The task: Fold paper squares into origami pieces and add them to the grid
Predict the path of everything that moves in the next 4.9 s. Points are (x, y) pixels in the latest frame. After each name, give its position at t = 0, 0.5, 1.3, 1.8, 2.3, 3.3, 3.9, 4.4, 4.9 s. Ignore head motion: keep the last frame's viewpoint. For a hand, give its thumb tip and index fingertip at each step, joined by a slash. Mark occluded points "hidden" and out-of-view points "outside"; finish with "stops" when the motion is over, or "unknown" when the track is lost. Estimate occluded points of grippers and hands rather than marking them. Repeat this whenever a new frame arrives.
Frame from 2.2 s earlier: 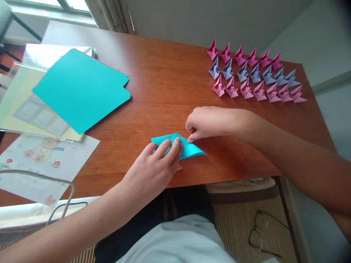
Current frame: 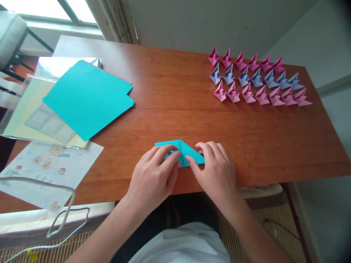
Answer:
left hand: (177, 163)/(181, 155) (182, 160)/(185, 153) (181, 155)/(183, 137) (172, 156)/(176, 145) (170, 156)/(178, 141) (171, 155)/(178, 141) (170, 155)/(178, 141) (169, 155)/(178, 142) (176, 160)/(181, 153)
right hand: (189, 156)/(196, 149) (194, 160)/(193, 165) (197, 147)/(199, 133) (199, 143)/(200, 144) (199, 144)/(199, 144) (199, 157)/(188, 152) (195, 161)/(186, 158) (195, 163)/(185, 161) (196, 160)/(186, 158)

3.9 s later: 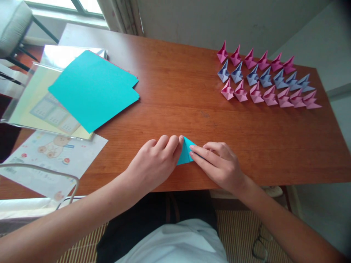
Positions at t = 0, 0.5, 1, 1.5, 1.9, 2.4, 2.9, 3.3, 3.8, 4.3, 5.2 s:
left hand: (174, 151)/(182, 138) (173, 152)/(182, 139) (179, 156)/(184, 149) (179, 164)/(186, 151) (179, 163)/(186, 151) (179, 157)/(184, 150) (177, 155)/(181, 149) (176, 154)/(182, 149) (176, 155)/(182, 149) (177, 155)/(182, 149) (177, 155)/(186, 148)
right hand: (198, 159)/(190, 155) (199, 160)/(188, 158) (199, 158)/(189, 155) (199, 162)/(191, 162) (197, 162)/(192, 160) (198, 161)/(193, 158) (201, 156)/(196, 149) (195, 146)/(194, 145) (200, 157)/(191, 152) (200, 163)/(192, 161) (199, 163)/(191, 161)

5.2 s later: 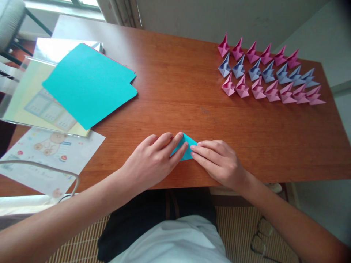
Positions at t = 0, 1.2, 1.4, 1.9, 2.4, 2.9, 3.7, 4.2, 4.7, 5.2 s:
right hand: (199, 160)/(191, 158) (192, 146)/(192, 141) (192, 146)/(192, 142) (190, 150)/(192, 141) (190, 150)/(191, 140) (189, 151)/(191, 141) (189, 151)/(190, 141) (189, 151)/(190, 140) (190, 135)/(194, 139) (184, 131)/(192, 134)

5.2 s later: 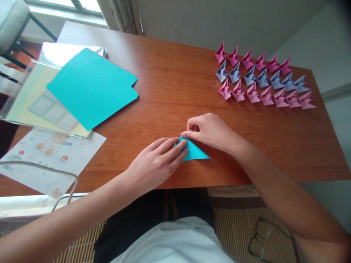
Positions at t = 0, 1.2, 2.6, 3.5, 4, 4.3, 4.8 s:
folded turquoise paper: (190, 150) (191, 149) (186, 145) (193, 158) (191, 153) (184, 137) (189, 141)
left hand: (179, 157)/(187, 150) (178, 158)/(187, 151) (185, 141)/(180, 137) (192, 154)/(187, 163) (193, 151)/(186, 159) (182, 134)/(175, 126) (185, 133)/(182, 139)
right hand: (183, 133)/(191, 136) (209, 152)/(216, 152) (212, 148)/(213, 152) (193, 141)/(194, 147) (196, 136)/(196, 141) (221, 133)/(205, 135) (202, 140)/(201, 149)

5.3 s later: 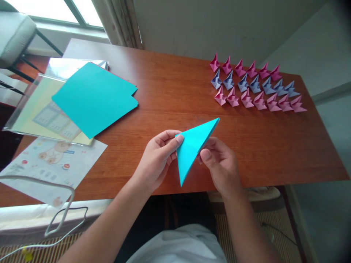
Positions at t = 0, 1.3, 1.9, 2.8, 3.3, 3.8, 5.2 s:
folded turquoise paper: (191, 145) (188, 142) (189, 140) (197, 146) (193, 152) (176, 153) (174, 156)
left hand: (186, 137)/(186, 137) (183, 134)/(186, 137) (181, 133)/(183, 135) (202, 162)/(195, 134) (188, 149)/(191, 135) (175, 156)/(186, 137) (174, 147)/(176, 136)
right hand: (199, 151)/(197, 148) (187, 161)/(187, 158) (193, 155)/(189, 156) (198, 154)/(193, 150) (197, 148)/(192, 140) (187, 164)/(178, 143) (184, 160)/(181, 138)

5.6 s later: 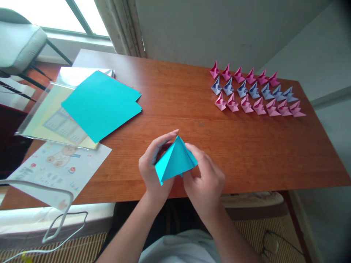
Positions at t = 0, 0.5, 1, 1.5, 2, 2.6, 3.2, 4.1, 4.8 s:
folded turquoise paper: (176, 160) (188, 161) (188, 167) (189, 164) (187, 155) (185, 160) (184, 161) (185, 168) (188, 169)
left hand: (177, 151)/(179, 138) (180, 161)/(178, 137) (181, 161)/(185, 144) (186, 161)/(187, 143) (183, 167)/(184, 140) (171, 154)/(183, 143) (189, 161)/(183, 145) (188, 172)/(189, 156) (186, 171)/(187, 157)
right hand: (189, 160)/(183, 146) (190, 161)/(188, 146) (188, 163)/(187, 151) (196, 161)/(193, 150) (193, 159)/(187, 151) (194, 159)/(190, 146) (196, 161)/(188, 148) (193, 162)/(189, 156) (199, 162)/(195, 155)

